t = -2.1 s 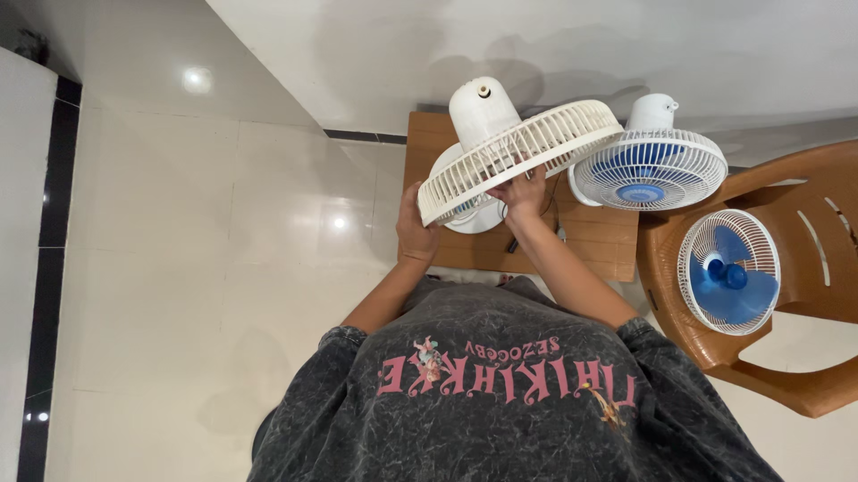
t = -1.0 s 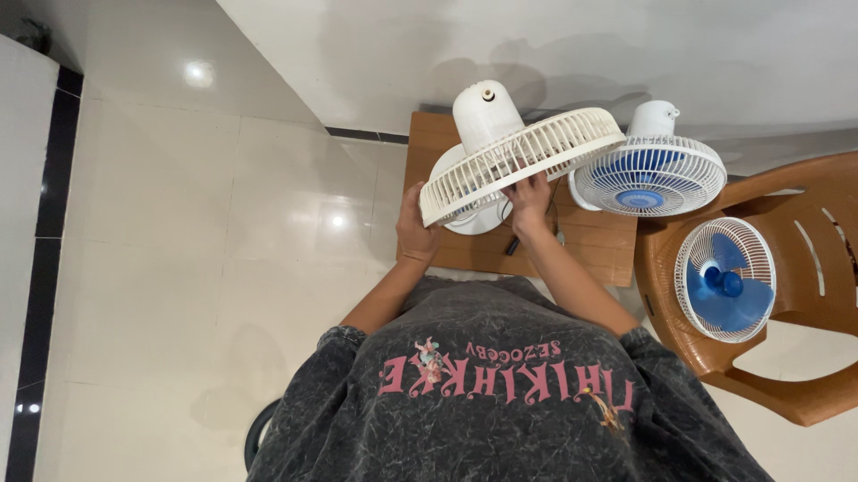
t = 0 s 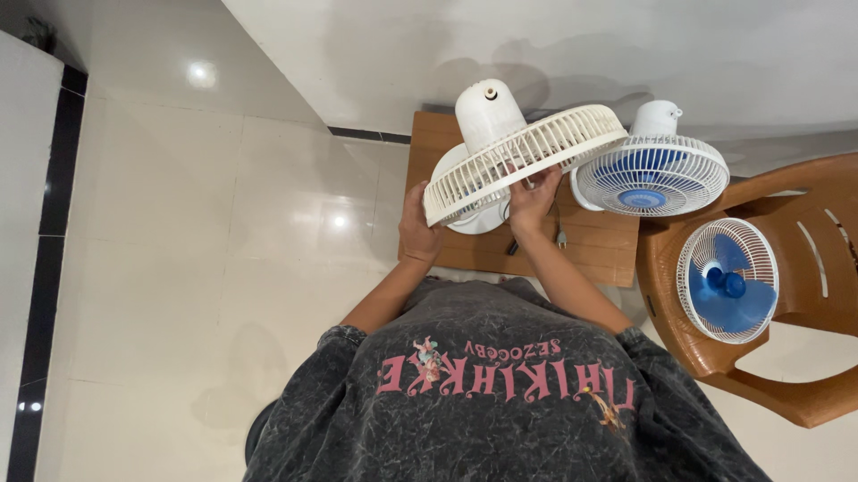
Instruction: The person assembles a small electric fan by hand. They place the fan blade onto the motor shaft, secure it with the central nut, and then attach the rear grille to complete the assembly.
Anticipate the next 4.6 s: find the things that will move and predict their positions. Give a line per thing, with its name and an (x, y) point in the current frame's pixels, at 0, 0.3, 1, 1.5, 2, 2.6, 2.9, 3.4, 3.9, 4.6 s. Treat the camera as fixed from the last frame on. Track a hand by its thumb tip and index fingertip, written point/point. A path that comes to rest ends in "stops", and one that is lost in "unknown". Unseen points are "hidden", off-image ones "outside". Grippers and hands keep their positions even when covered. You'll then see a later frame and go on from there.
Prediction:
cream round rear fan grille: (523, 162) (523, 161) (524, 162) (526, 166) (542, 180) (557, 160) stops
left hand: (439, 211)/(424, 181) (437, 209)/(424, 181) (437, 211)/(426, 180) (438, 212)/(427, 182) (489, 243)/(459, 187) (479, 196)/(482, 163) (477, 194)/(481, 158) stops
right hand: (510, 168)/(541, 155) (498, 173)/(519, 154) (502, 175)/(523, 155) (502, 173)/(523, 159) (528, 185)/(532, 171) (526, 165)/(527, 160) (517, 175)/(531, 160) (528, 164)/(525, 162) (530, 171)/(511, 180) (525, 166)/(535, 156)

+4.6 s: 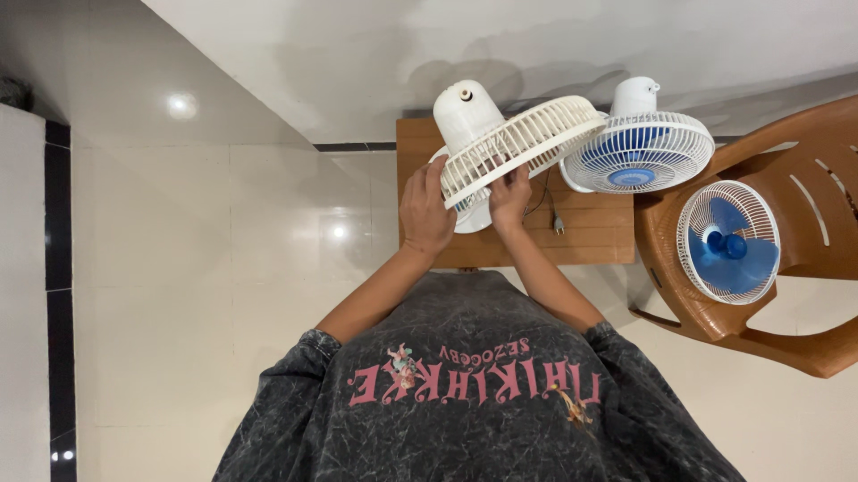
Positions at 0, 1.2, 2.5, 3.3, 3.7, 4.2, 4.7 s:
cream round rear fan grille: (520, 150) (521, 157) (526, 159) (526, 161) (532, 167) (529, 158) (536, 168)
left hand: (444, 196)/(442, 156) (451, 192)/(445, 157) (449, 198)/(449, 157) (449, 201)/(448, 160) (449, 199)/(452, 165) (444, 208)/(445, 165) (452, 206)/(455, 169)
right hand: (494, 160)/(504, 149) (481, 179)/(502, 159) (503, 170)/(507, 162) (490, 188)/(519, 174) (486, 186)/(516, 162) (488, 183)/(512, 161) (498, 180)/(519, 155)

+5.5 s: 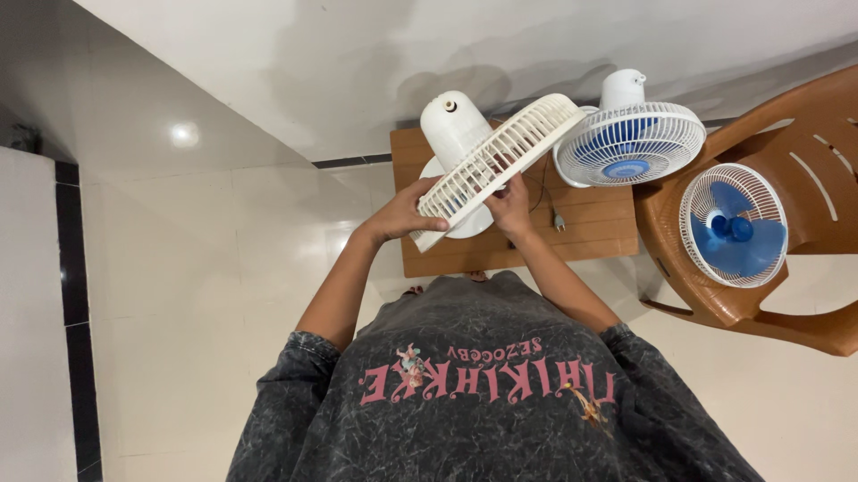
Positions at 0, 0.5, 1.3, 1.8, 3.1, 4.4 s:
cream round rear fan grille: (497, 167) (478, 166) (474, 174) (465, 182) (453, 180) (468, 181)
white plastic ring nut: hidden (488, 192) (490, 190) (516, 180) (518, 168) hidden
left hand: (448, 229)/(447, 179) (408, 266)/(412, 263) (446, 180)/(460, 176) (445, 184)/(457, 178) (442, 184)/(451, 183) (442, 191)/(429, 177)
right hand: (476, 188)/(495, 155) (466, 193)/(478, 155) (488, 199)/(489, 176) (504, 149)/(494, 161) (509, 143)/(493, 137) (467, 181)/(467, 179)

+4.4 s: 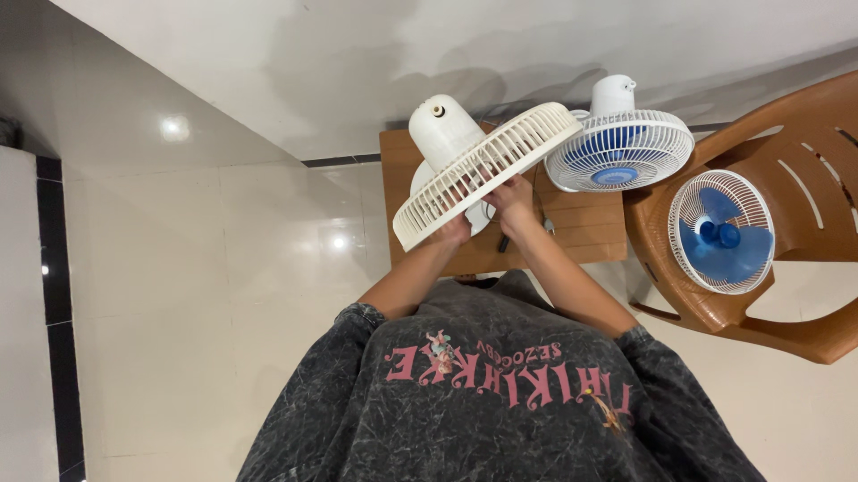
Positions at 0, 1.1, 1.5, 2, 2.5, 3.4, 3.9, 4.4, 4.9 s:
left hand: (459, 182)/(445, 167) (452, 181)/(450, 171) (449, 179)/(451, 171) (446, 179)/(453, 172) (442, 177)/(453, 170) (437, 174)/(448, 166) (444, 172)/(453, 165) (445, 167)/(462, 168) (446, 166)/(461, 162)
right hand: (486, 172)/(485, 170) (481, 173)/(480, 167) (480, 176)/(476, 171) (478, 174)/(477, 172) (468, 179)/(479, 167) (474, 175)/(476, 165) (483, 172)/(484, 164) (472, 174)/(468, 174) (468, 181)/(480, 165)

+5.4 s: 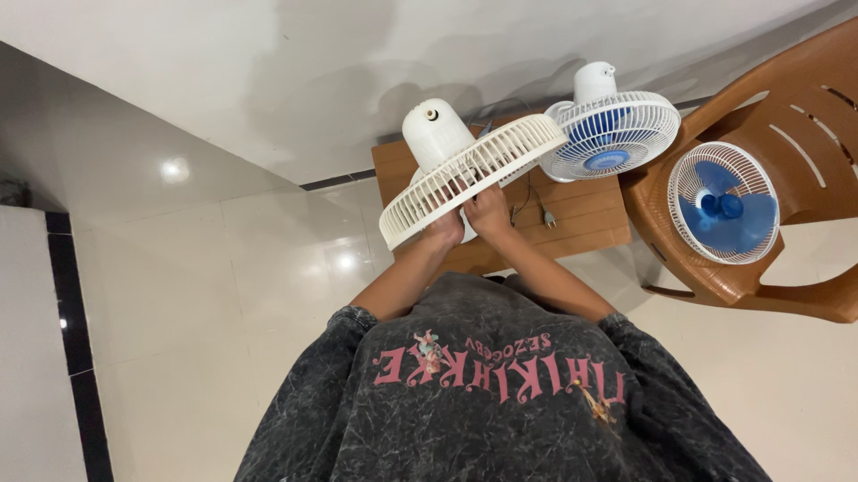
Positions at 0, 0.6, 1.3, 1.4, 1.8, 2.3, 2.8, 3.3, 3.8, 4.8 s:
cream round rear fan grille: (472, 178) (471, 175) (470, 154) (465, 158) (465, 153) (457, 151) (458, 152) (456, 152) (460, 158) (470, 161)
white fan body with motor and base: (440, 143) (440, 143) (440, 143) (440, 143) (413, 133) (407, 125) (403, 128) (401, 128) (407, 135) (420, 137)
white plastic ring nut: hidden hidden hidden hidden (462, 174) (460, 166) (462, 170) (456, 174) (456, 186) (472, 191)
left hand: (440, 178)/(449, 171) (441, 178)/(451, 173) (471, 212)/(475, 178) (453, 190)/(458, 138) (434, 183)/(441, 119) (433, 177)/(432, 105) (431, 177)/(432, 104) (426, 175)/(430, 105) (433, 193)/(441, 126) (431, 199)/(441, 139)
right hand: (462, 188)/(463, 178) (469, 160)/(454, 170) (456, 174)/(454, 152) (464, 167)/(466, 150) (443, 173)/(458, 160) (438, 167)/(455, 150) (444, 169)/(463, 154) (442, 178)/(458, 153) (438, 184)/(463, 151) (454, 185)/(470, 161)

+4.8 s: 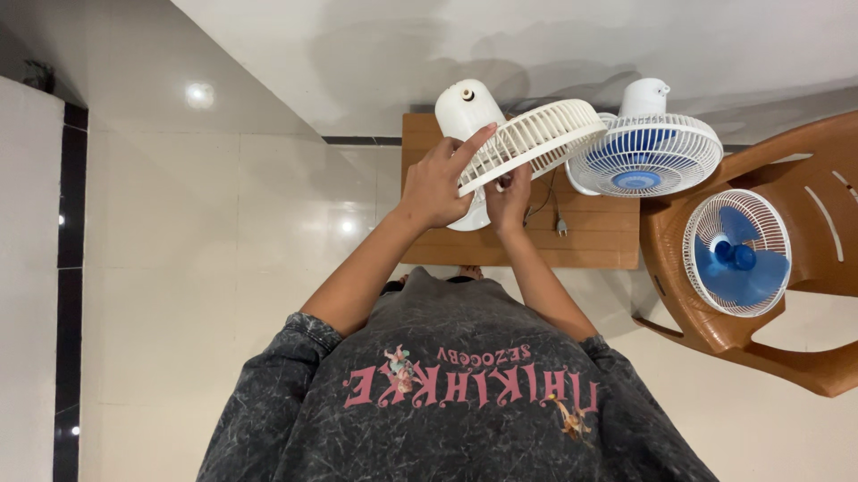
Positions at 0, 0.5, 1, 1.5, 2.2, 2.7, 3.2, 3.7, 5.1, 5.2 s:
cream round rear fan grille: (516, 153) (517, 152) (515, 157) (510, 164) (517, 169) (512, 174) (481, 167) (457, 183) (458, 177) (460, 176)
white fan body with motor and base: (472, 120) (472, 121) (470, 124) (468, 128) (483, 134) (528, 263) (538, 249) (561, 208) (573, 215) (573, 215)
left hand: (468, 186)/(492, 126) (466, 186)/(489, 123) (469, 191)/(492, 132) (456, 191)/(486, 140) (462, 187)/(492, 156) (444, 192)/(460, 135) (420, 166)/(407, 117) (410, 180)/(387, 155) (463, 191)/(459, 169) (464, 191)/(461, 170)
right hand: (485, 174)/(506, 152) (483, 173)/(508, 161) (480, 185)/(505, 159) (525, 196)/(521, 175) (497, 188)/(491, 185) (507, 186)/(500, 189) (481, 180)/(487, 190) (456, 189)/(464, 191) (526, 189)/(533, 174) (527, 190)/(535, 176)

